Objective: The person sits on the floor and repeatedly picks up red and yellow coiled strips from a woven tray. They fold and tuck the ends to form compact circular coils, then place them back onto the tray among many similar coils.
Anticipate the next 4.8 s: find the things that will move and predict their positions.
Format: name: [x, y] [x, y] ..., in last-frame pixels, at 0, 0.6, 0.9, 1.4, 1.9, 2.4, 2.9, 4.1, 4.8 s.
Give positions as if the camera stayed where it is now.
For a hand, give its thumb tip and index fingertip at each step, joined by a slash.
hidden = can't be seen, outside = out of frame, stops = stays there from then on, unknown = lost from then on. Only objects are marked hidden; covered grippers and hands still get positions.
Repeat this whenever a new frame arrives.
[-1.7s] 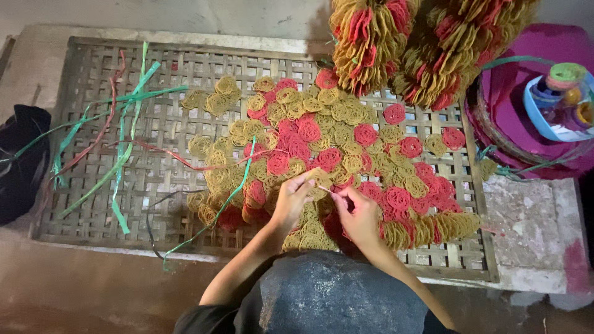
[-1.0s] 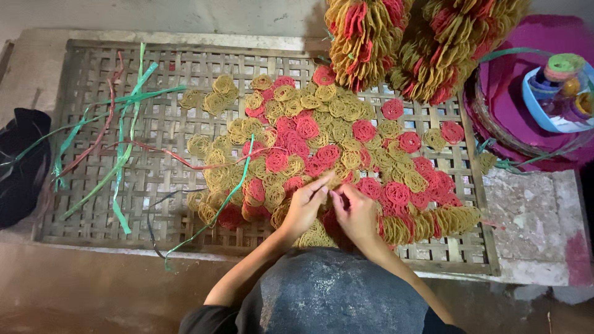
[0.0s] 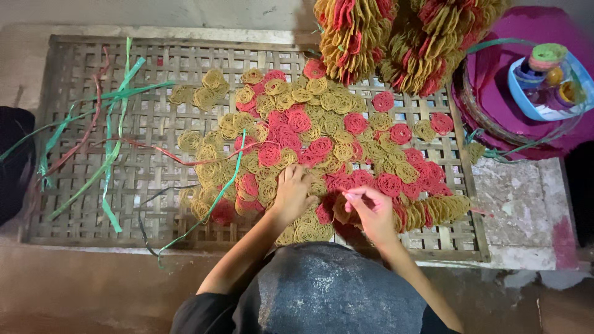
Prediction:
yellow coil: hidden [319, 181] [330, 186] [340, 210] [342, 211] [339, 211] stops
yellow coil: hidden hidden hidden hidden hidden [297, 166] [316, 174] [323, 176] [327, 177]
left hand: [316, 199]/[316, 179] [318, 178]/[322, 164] [325, 185]/[333, 174] [339, 194]/[346, 186] [303, 221]/[308, 200] [300, 165]/[302, 158] [311, 174]/[318, 157] [317, 183]/[327, 162] [320, 182]/[327, 164]
right hand: [349, 196]/[345, 194] [336, 193]/[343, 196] [336, 192]/[342, 194] [348, 195]/[345, 188] [352, 196]/[348, 192] [339, 192]/[337, 190] [335, 187]/[338, 191] [337, 185]/[337, 189] [335, 186]/[331, 194]

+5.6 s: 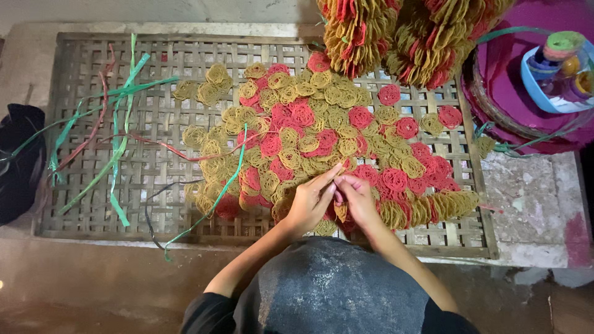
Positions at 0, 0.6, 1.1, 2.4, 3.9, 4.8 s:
yellow coil: [338, 173] [342, 202] [352, 196] hidden hidden hidden
left hand: [329, 185]/[338, 164] [336, 189]/[341, 174] [316, 193]/[327, 180] [327, 183]/[334, 175] [300, 170]/[306, 170] [307, 169]/[317, 158]
right hand: [339, 179]/[333, 190] [358, 184]/[352, 172] [370, 180]/[366, 178] [342, 183]/[342, 179] [340, 189]/[339, 191] [334, 184]/[336, 186]

